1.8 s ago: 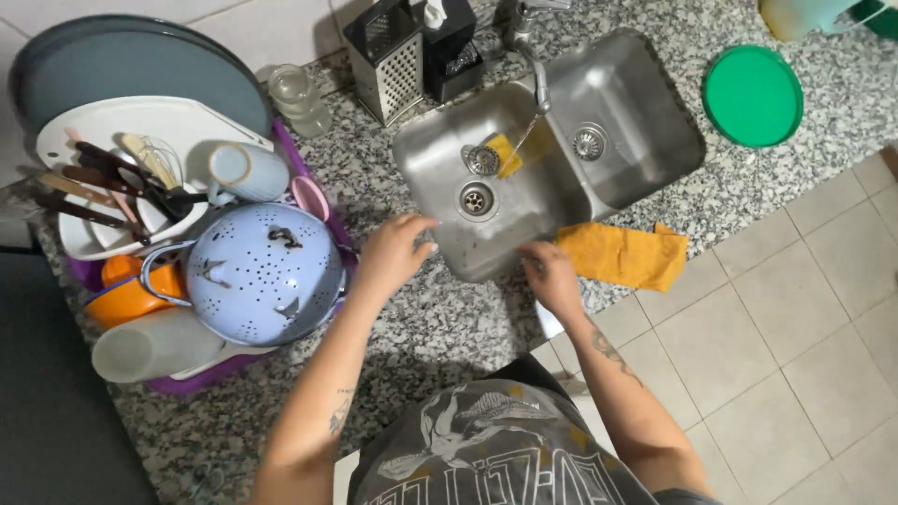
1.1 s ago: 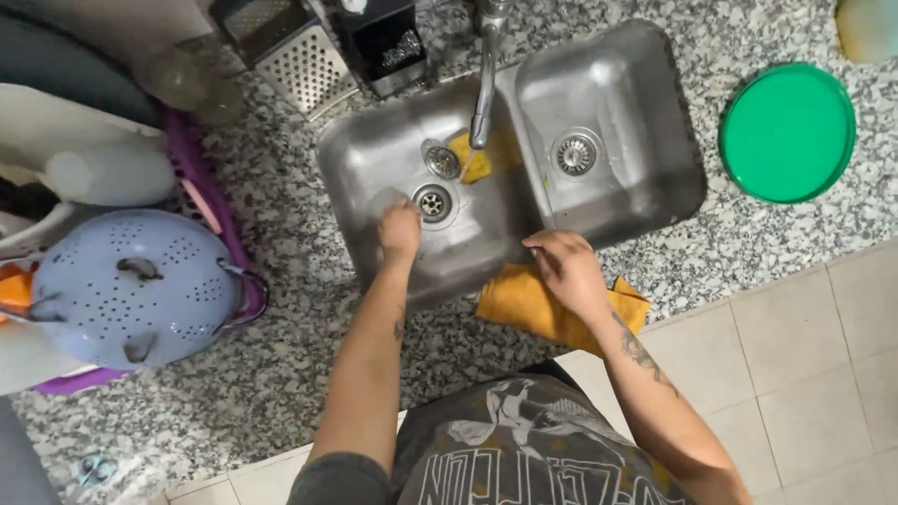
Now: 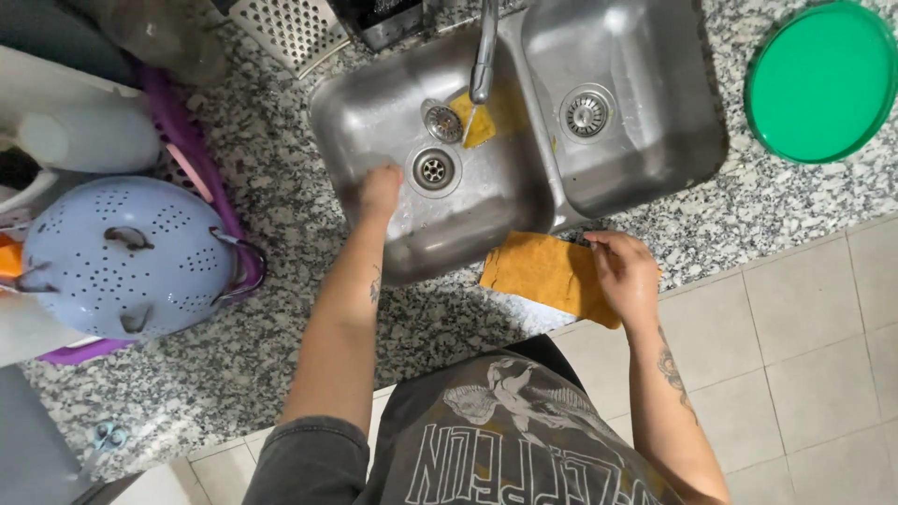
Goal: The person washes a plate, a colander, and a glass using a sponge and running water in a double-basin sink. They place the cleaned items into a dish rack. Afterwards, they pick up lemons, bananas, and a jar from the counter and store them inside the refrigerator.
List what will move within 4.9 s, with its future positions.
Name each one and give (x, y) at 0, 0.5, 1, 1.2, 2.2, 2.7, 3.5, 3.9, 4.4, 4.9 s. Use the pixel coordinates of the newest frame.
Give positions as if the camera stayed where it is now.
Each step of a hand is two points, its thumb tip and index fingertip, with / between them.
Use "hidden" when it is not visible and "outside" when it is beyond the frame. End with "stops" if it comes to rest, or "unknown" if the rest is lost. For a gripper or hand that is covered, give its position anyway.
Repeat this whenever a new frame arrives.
orange cloth: (551, 276) (551, 276) (551, 276) (551, 276) (551, 276) (551, 276) (551, 276) (551, 276) (551, 276) (577, 280)
small food scraps: hidden hidden hidden hidden (534, 186) (568, 182) (711, 194) (718, 212) (640, 211) (644, 217)
left hand: (396, 182)/(395, 184) (422, 207)/(423, 211) (421, 228)/(417, 230) (439, 223)/(435, 223) (547, 171)/(528, 183) (571, 182)/(564, 175) (555, 147)/(555, 137) (560, 183)/(549, 174) (664, 200)/(650, 199) (541, 297)/(541, 282)
right hand: (594, 244)/(587, 238) (591, 254)/(580, 252) (598, 267)/(586, 264) (616, 274)/(603, 267) (642, 176)/(634, 169) (577, 156)/(556, 170) (725, 163)/(705, 175) (737, 181)/(716, 192) (646, 173)/(624, 187) (654, 186)/(639, 195)

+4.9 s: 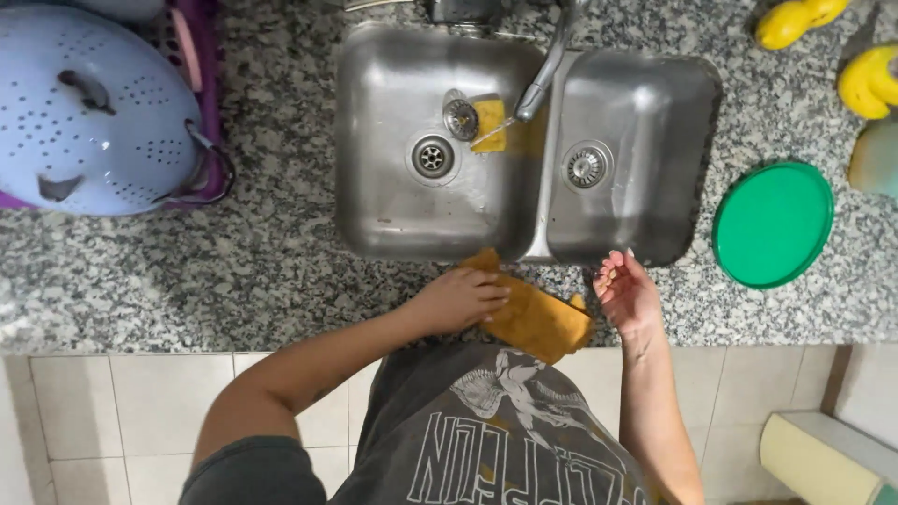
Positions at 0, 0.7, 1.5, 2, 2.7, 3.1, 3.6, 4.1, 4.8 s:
small food scraps: (609, 278) (596, 280) (630, 332) (776, 467) outside (545, 399) (562, 406) (548, 428) hidden
left hand: (498, 317)/(502, 303) (387, 216)/(388, 221) (645, 332)/(652, 328) (831, 455)/(834, 451) outside outside outside outside outside
right hand: (627, 255)/(612, 257) (619, 256)/(601, 260) (641, 301)/(623, 297) (800, 462)/(787, 448) outside (534, 408)/(539, 407) (548, 408)/(548, 410) (533, 427)/(532, 432) (480, 468)/(460, 461)

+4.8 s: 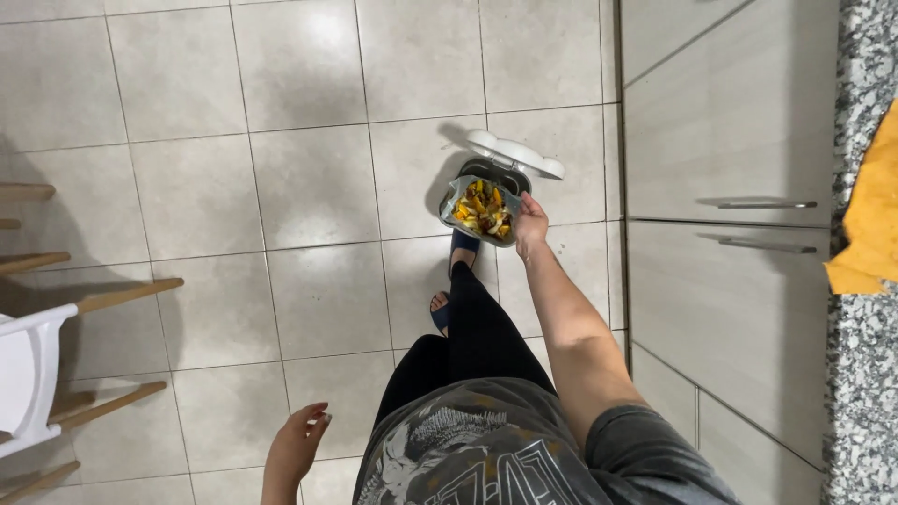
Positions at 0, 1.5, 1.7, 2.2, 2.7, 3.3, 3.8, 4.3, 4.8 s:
left hand: (326, 416)/(327, 407) (790, 300)/(785, 292) outside outside outside outside outside outside outside
right hand: (518, 219)/(523, 194) outside outside outside outside outside outside outside outside

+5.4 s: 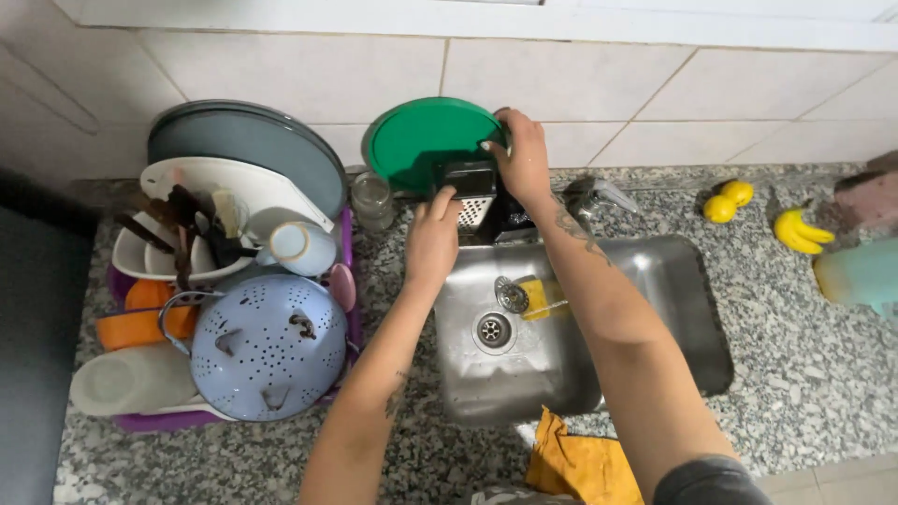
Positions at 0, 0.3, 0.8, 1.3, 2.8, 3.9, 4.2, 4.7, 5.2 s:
left hand: (452, 220)/(457, 208) (461, 238)/(468, 224) (525, 400)/(531, 389) (741, 489)/(742, 477) outside outside outside outside outside
right hand: (484, 143)/(493, 116) (522, 186)/(533, 156) (603, 446)/(605, 421) outside outside outside outside outside outside

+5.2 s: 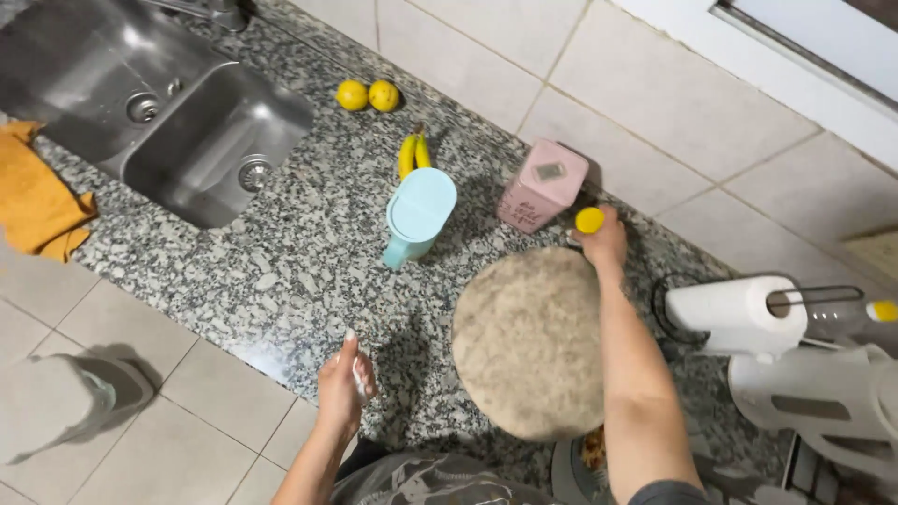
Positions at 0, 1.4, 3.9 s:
crumpled white paper towel: (359, 376) (58, 203) hidden
jar with yellow lid: (588, 224) (108, 191) outside
bunch of bananas: (414, 153) (340, 128) outside
yellow lemon: (352, 95) (352, 95) outside
yellow lemon: (383, 95) (383, 95) outside
left hand: (349, 333)/(358, 372) (40, 184)/(137, 174) outside
right hand: (573, 230)/(602, 208) (314, 126)/(345, 146) outside

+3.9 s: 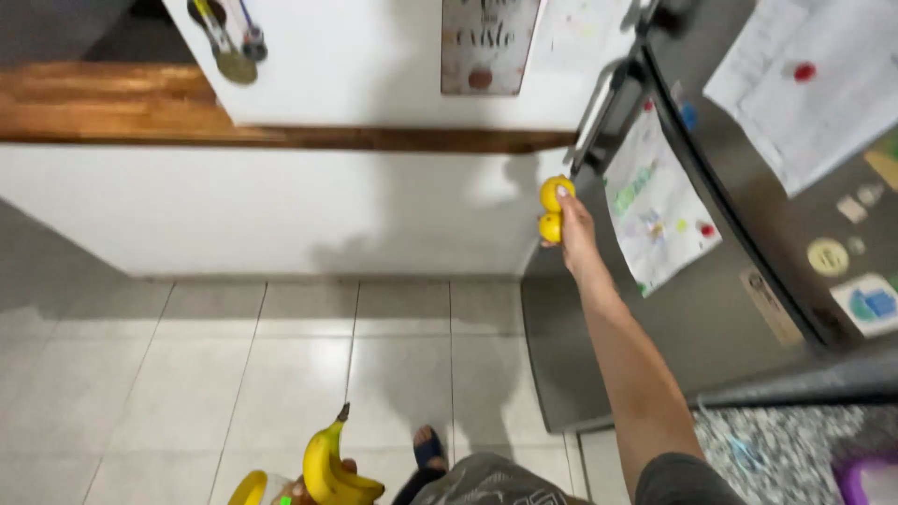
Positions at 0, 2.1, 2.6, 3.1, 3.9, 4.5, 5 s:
crumpled white paper towel: hidden hidden hidden (522, 244) (543, 261) (534, 270) (535, 265)
jar with yellow lid: (254, 492) hidden hidden (538, 242) (560, 260) (553, 271) (554, 268)
bunch of bananas: (334, 466) hidden hidden (539, 255) (564, 276) (572, 294) (624, 262)
yellow lemon: (557, 194) hidden (534, 264) (608, 308) (602, 303) stops
yellow lemon: (551, 227) hidden (510, 262) (562, 280) (616, 300) stops
refrigerator door: (652, 274) (506, 366) outside stops
right hand: (559, 187)/(553, 190) (214, 305)/(269, 357) (532, 253)/(538, 267) (604, 296)/(610, 313) (555, 274)/(567, 286) (560, 291)/(574, 306) (619, 276)/(630, 275)

